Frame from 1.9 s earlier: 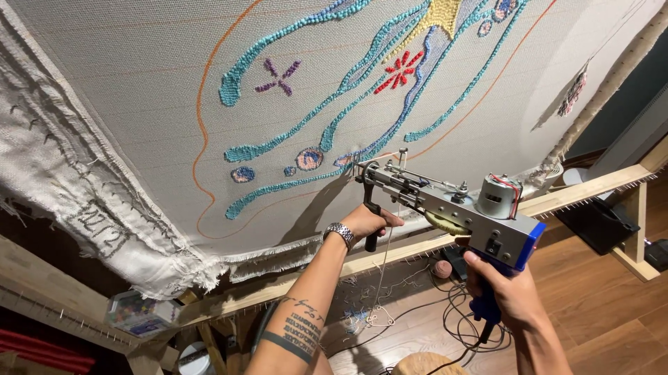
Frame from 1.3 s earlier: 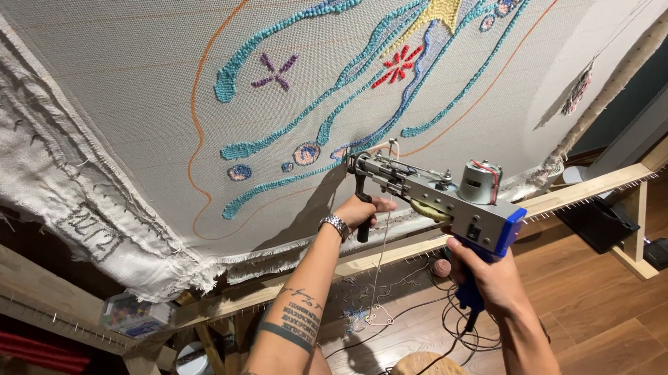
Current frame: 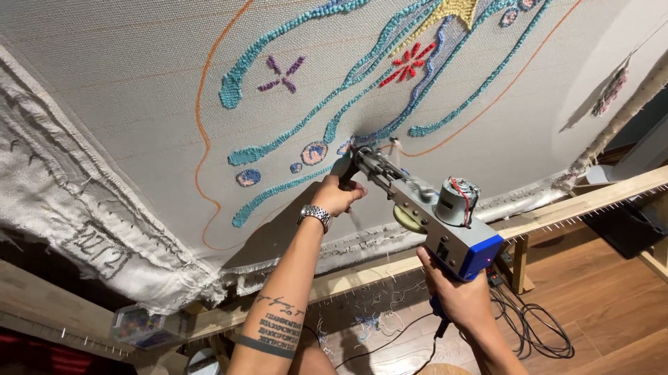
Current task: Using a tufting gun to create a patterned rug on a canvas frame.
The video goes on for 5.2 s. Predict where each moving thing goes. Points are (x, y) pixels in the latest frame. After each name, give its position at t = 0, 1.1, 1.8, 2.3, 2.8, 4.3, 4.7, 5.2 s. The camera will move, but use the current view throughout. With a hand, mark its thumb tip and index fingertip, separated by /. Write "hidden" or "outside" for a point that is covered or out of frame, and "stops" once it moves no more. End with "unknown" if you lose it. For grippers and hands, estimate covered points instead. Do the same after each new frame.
silver and blue tufting gun: (428, 218) (492, 228) (543, 236) (536, 232) (521, 242) (492, 232) (498, 236) (507, 234)
left hand: (365, 189)/(354, 188) (418, 208)/(422, 215) (398, 182)/(395, 182) (361, 171)/(360, 168) (373, 201)/(372, 207) (413, 231)/(418, 236) (416, 232)/(416, 237) (421, 222)/(422, 234)
right hand: (422, 257)/(426, 244) (493, 273)/(503, 277) (540, 280)/(550, 283) (537, 283)/(547, 282) (523, 290)/(531, 281) (499, 280)/(510, 286) (502, 281)/(514, 292) (507, 282)/(525, 292)

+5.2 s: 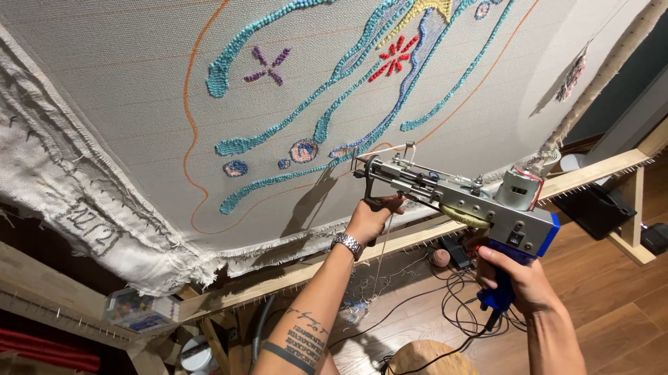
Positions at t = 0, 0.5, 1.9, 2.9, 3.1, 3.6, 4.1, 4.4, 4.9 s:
silver and blue tufting gun: (480, 207) (483, 207) (485, 209) (469, 204) (468, 201) (438, 198) (413, 203) (405, 204) (412, 201)
left hand: (402, 201)/(404, 212) (402, 196)/(405, 210) (398, 201)/(407, 203) (403, 204)/(398, 207) (403, 201)/(397, 204) (390, 189)/(388, 193) (361, 184)/(354, 184) (362, 179)/(360, 175) (363, 175)/(362, 170)
right hand: (479, 251)/(496, 259) (481, 252)/(494, 256) (485, 250)/(492, 260) (474, 246)/(481, 251) (472, 243)/(482, 251) (444, 243)/(449, 232) (416, 252)/(422, 250) (405, 251)/(412, 242) (411, 252)/(417, 235)

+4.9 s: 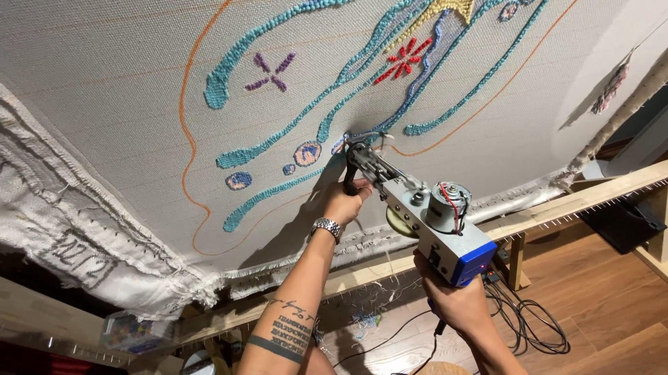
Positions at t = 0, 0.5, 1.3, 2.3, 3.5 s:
silver and blue tufting gun: (424, 221) (444, 224) (525, 236) (455, 218) (433, 219)
left hand: (372, 190)/(370, 185) (384, 201)/(384, 193) (433, 211)/(433, 218) (406, 210)/(404, 214) (385, 192)/(379, 187)
right hand: (423, 278)/(429, 260) (446, 281)/(447, 264) (519, 294)/(527, 290) (458, 272)/(461, 258) (436, 274)/(446, 259)

